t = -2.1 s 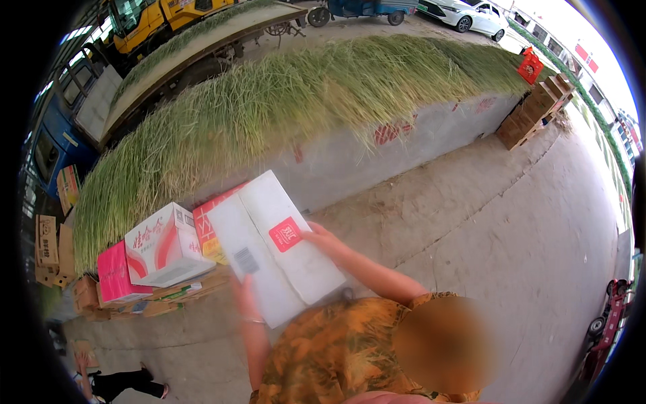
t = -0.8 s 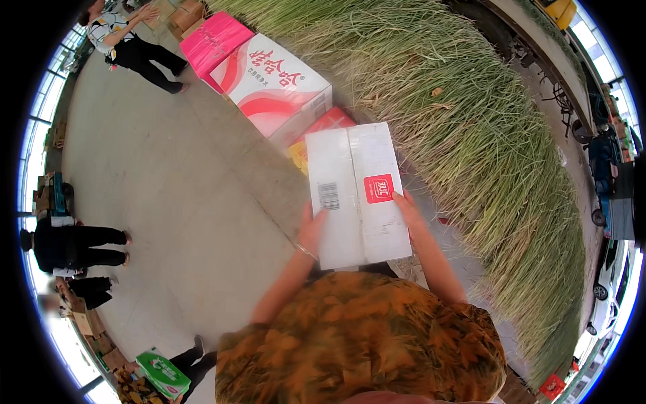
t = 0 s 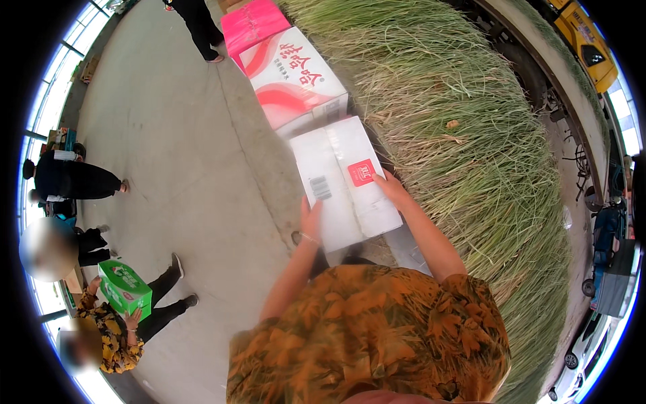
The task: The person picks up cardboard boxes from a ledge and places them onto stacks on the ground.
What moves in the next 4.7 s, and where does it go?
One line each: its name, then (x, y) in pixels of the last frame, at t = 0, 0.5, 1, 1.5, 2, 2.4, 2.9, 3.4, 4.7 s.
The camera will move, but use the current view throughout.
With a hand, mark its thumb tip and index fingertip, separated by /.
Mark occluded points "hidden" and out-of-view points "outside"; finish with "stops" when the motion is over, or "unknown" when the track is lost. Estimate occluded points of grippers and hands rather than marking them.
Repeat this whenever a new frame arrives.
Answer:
white cardboard box with red label and barcode: (345, 183) (346, 172) (346, 171) (341, 172) (342, 172) (340, 172) (340, 171) (342, 169) (352, 174)
left hand: (319, 202)/(311, 193) (325, 194)/(312, 187) (325, 189)/(313, 183) (329, 189)/(318, 183) (341, 202)/(335, 195) (347, 207)/(335, 194) (349, 211)/(335, 196) (346, 212)/(333, 196) (340, 219)/(335, 211)
right hand: (373, 176)/(372, 168) (373, 165)/(381, 151) (374, 170)/(375, 149) (373, 170)/(373, 149) (371, 182)/(373, 161) (370, 182)/(371, 161) (371, 182)/(371, 162) (370, 183)/(370, 164) (368, 188)/(369, 169)

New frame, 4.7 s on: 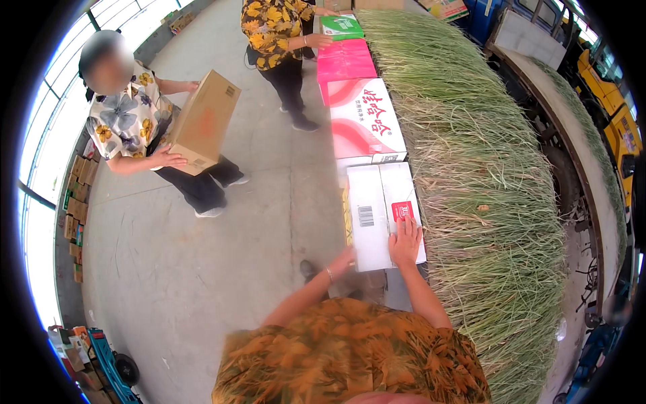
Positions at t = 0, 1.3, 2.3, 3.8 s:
left hand: (358, 251)/(355, 246) (291, 293)/(291, 293) (283, 306)/(283, 305) (220, 363)/(224, 363)
right hand: (392, 236)/(399, 219) (391, 229)/(399, 211) (397, 229)/(404, 212) (235, 298)/(239, 296)

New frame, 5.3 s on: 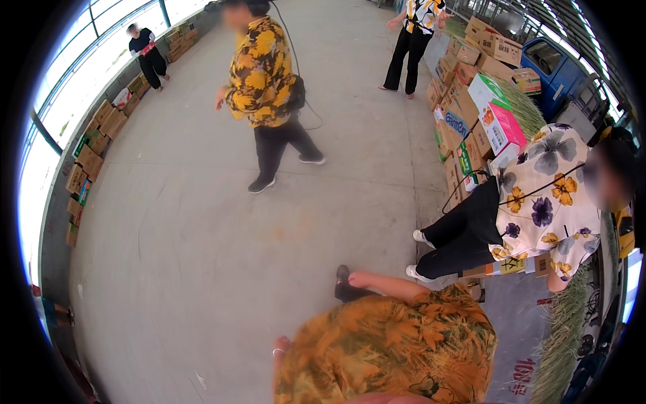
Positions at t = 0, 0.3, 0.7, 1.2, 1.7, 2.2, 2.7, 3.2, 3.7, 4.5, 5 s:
left hand: (288, 338)/(287, 335) (276, 324)/(276, 321) (263, 285)/(263, 284) (247, 264)/(247, 263) (217, 250)/(218, 250) (214, 214)/(215, 214) (214, 214)/(215, 216) (196, 187)/(200, 191) (206, 233)/(208, 236) (163, 179)/(165, 181) (159, 180)/(161, 181)
right hand: (349, 284)/(348, 283) (363, 264)/(363, 265) (329, 233)/(330, 234) (332, 217)/(334, 220) (272, 196)/(272, 198) (293, 181)/(296, 185) (276, 158)/(277, 160) (235, 132)/(236, 135) (220, 153)/(223, 155) (212, 145)/(214, 148) (202, 151)/(206, 153)

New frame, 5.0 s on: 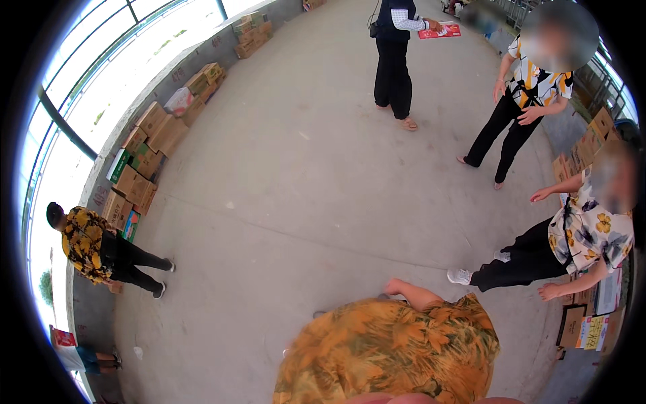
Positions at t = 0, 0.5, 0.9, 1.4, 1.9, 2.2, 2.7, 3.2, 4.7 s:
left hand: (302, 332)/(301, 329) (279, 337)/(279, 334) (263, 325)/(264, 323) (236, 298)/(238, 297) (221, 281)/(224, 279) (208, 281)/(211, 280) (203, 301)/(206, 299) (190, 301)/(193, 301) (144, 262)/(147, 263)
right hand: (386, 292)/(387, 292) (325, 277)/(324, 275) (332, 269)/(334, 269) (271, 239)/(272, 239) (293, 242)/(297, 243) (310, 265)/(320, 266) (281, 235)/(283, 236) (235, 227)/(236, 229) (173, 208)/(176, 209)

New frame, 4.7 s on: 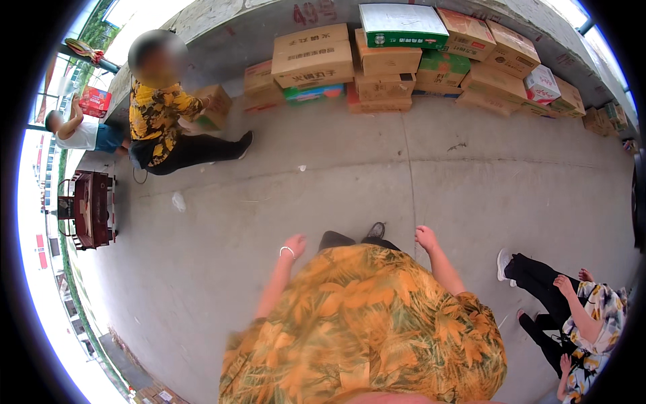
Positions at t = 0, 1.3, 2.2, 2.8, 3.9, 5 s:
brown cardboard box with red edge and green label: (464, 33) (464, 33) (464, 33) (464, 33) (482, 13) (494, 18)
left hand: (304, 243)/(305, 238) (295, 141)/(296, 142) (359, 80)/(360, 83) (417, 50)/(418, 52) (454, 28)/(449, 26) (464, 37)/(466, 37)
right hand: (417, 233)/(416, 230) (399, 188)/(400, 190) (428, 158)/(426, 162) (462, 135)/(459, 139) (457, 42)/(461, 53) (475, 51)/(476, 64)

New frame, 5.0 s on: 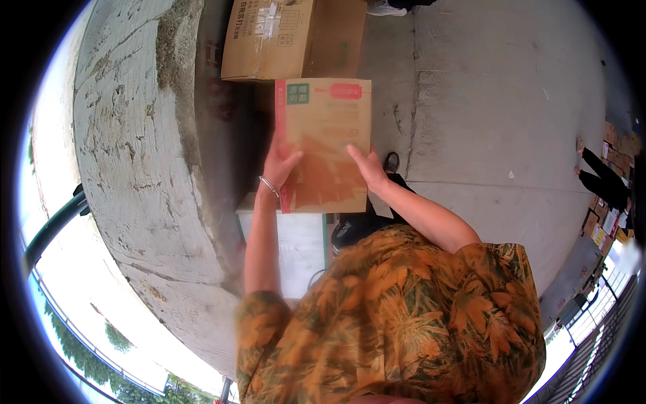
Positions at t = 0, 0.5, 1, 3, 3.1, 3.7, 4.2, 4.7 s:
brown cardboard box with red edge and green label: (323, 144) (361, 146) (464, 161) (525, 297) (524, 300) (530, 300) (550, 286) (558, 282)
left hand: (302, 153)/(284, 129) (322, 149)/(306, 124) (428, 147)/(416, 114) (529, 282)/(537, 270) (528, 285)/(536, 273) (534, 284)/(540, 273) (550, 266)/(556, 256) (561, 267)/(566, 257)
right hand: (349, 147)/(357, 134) (391, 149)/(391, 131) (478, 174)/(475, 153) (516, 301)/(515, 292) (516, 304)/(515, 295) (523, 306)/(521, 297) (542, 293)/(541, 286) (552, 286)/(549, 279)

